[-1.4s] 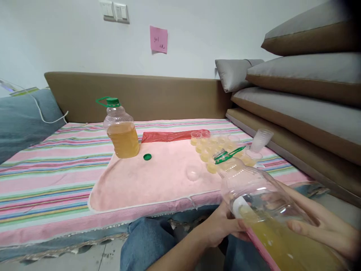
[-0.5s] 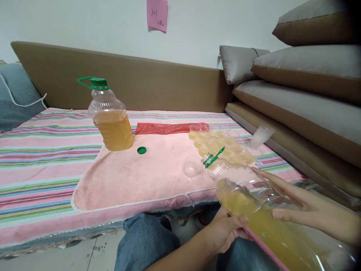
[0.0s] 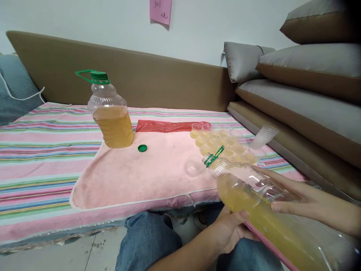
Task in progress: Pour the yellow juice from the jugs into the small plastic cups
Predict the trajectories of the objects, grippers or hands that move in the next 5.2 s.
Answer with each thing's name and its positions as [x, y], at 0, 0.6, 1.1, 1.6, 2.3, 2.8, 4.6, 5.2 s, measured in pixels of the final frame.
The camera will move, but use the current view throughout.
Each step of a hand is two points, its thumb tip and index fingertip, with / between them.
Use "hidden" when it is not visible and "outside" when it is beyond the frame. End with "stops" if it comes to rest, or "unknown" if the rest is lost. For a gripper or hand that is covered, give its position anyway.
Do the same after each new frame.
uncapped clear juice jug with green handle: [268, 210] [264, 207] [263, 205] stops
left hand: [247, 216]/[257, 203] [246, 211]/[260, 201] [242, 208]/[259, 201] [240, 207]/[257, 198] [241, 208]/[259, 199] [241, 209]/[258, 201] [242, 208]/[258, 197] [241, 207]/[255, 194]
right hand: [267, 201]/[251, 168] [263, 196]/[249, 165] [261, 193]/[248, 165] [260, 192]/[247, 165] [262, 195]/[246, 166] [257, 190]/[244, 165] stops

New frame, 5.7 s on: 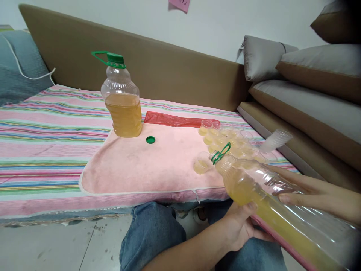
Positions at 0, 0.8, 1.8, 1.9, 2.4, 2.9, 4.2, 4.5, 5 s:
uncapped clear juice jug with green handle: [276, 205] [274, 202] [219, 191] [202, 181] [132, 142] [125, 134] [128, 126] stops
small clear plastic cup: [202, 164] [202, 164] [202, 164] [202, 164] [202, 164] [202, 164] [212, 161] [213, 154] [203, 133]
left hand: [256, 206]/[269, 197] [251, 201]/[261, 191] [213, 212]/[204, 167] [192, 199]/[186, 159] [103, 147]/[106, 137] [101, 146]/[94, 138] [210, 166]/[197, 148] [208, 157]/[195, 141] [200, 134]/[190, 123]
right hand: [273, 191]/[256, 164] [272, 189]/[256, 163] [226, 217]/[239, 153] [206, 208]/[223, 147] [128, 163]/[162, 116] [123, 155]/[146, 114] [241, 163]/[238, 176] [232, 166]/[228, 172] [214, 156]/[204, 155]

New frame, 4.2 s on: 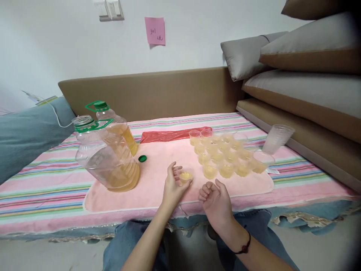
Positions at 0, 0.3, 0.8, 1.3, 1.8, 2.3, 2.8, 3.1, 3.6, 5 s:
small clear plastic cup: [186, 176] [184, 170] [182, 149] [182, 141] stops
left hand: [190, 180]/[177, 163] [188, 171]/[174, 158] [185, 148]/[174, 138] [186, 140]/[176, 132] [187, 140]/[177, 132] [178, 146]/[169, 139] [171, 167]/[167, 162] [174, 169]/[168, 164] [179, 166]/[172, 162] [179, 167]/[173, 162]
right hand: [214, 176]/[212, 190] [208, 179]/[203, 186] [187, 171]/[183, 170] [174, 171]/[169, 175] [170, 174]/[167, 178] [180, 171]/[174, 173] [199, 172]/[192, 177] [275, 143]/[271, 144] [282, 123]/[290, 117] [285, 122]/[315, 106]

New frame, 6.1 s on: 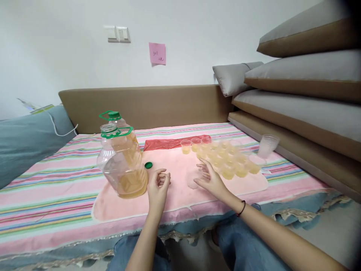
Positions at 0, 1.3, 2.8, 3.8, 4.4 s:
uncapped clear juice jug with green handle: [123, 164] [123, 164] [125, 167] [162, 154] [255, 217]
small clear plastic cup: [195, 179] [178, 186] [190, 181] stops
left hand: [169, 174]/[166, 171] [105, 188]/[106, 186] [105, 184]/[110, 180] [108, 181]/[121, 174] [210, 230]/[210, 192]
right hand: [195, 179]/[199, 160] [182, 190]/[182, 168] [146, 176]/[154, 161] [153, 179]/[173, 147] [266, 234]/[264, 192]

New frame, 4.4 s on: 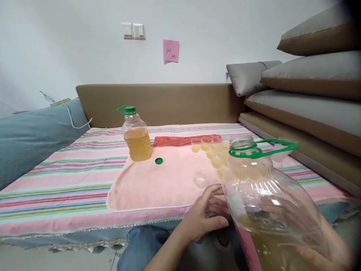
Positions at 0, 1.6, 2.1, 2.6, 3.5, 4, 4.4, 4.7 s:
uncapped clear juice jug with green handle: [274, 218] [276, 211] [273, 208] [274, 206] stops
left hand: [231, 226]/[227, 189] [259, 220]/[248, 191] [257, 217]/[249, 192] [255, 213]/[247, 188] stops
right hand: [288, 236]/[286, 193] [278, 211]/[268, 173] unknown

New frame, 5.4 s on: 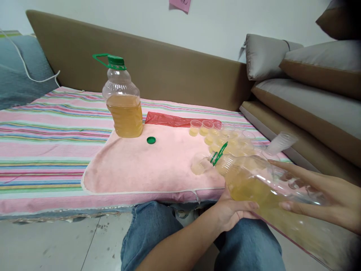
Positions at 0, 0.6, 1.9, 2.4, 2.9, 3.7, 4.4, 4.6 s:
uncapped clear juice jug with green handle: [278, 200] [278, 200] [278, 200] [278, 200] [278, 199] [293, 197] [201, 138] [151, 133]
left hand: [262, 209]/[251, 181] [262, 209]/[253, 184] [262, 209]/[250, 181] [261, 209]/[252, 182] [261, 207]/[251, 181] [252, 212]/[235, 160] [112, 166]/[133, 143] [89, 163]/[98, 155]
right hand: [283, 199]/[272, 163] [282, 199]/[271, 165] [281, 199]/[271, 163] [281, 197]/[272, 162] [279, 196]/[268, 162] [296, 189]/[285, 151] [212, 167]/[230, 116] [154, 155]/[183, 116]

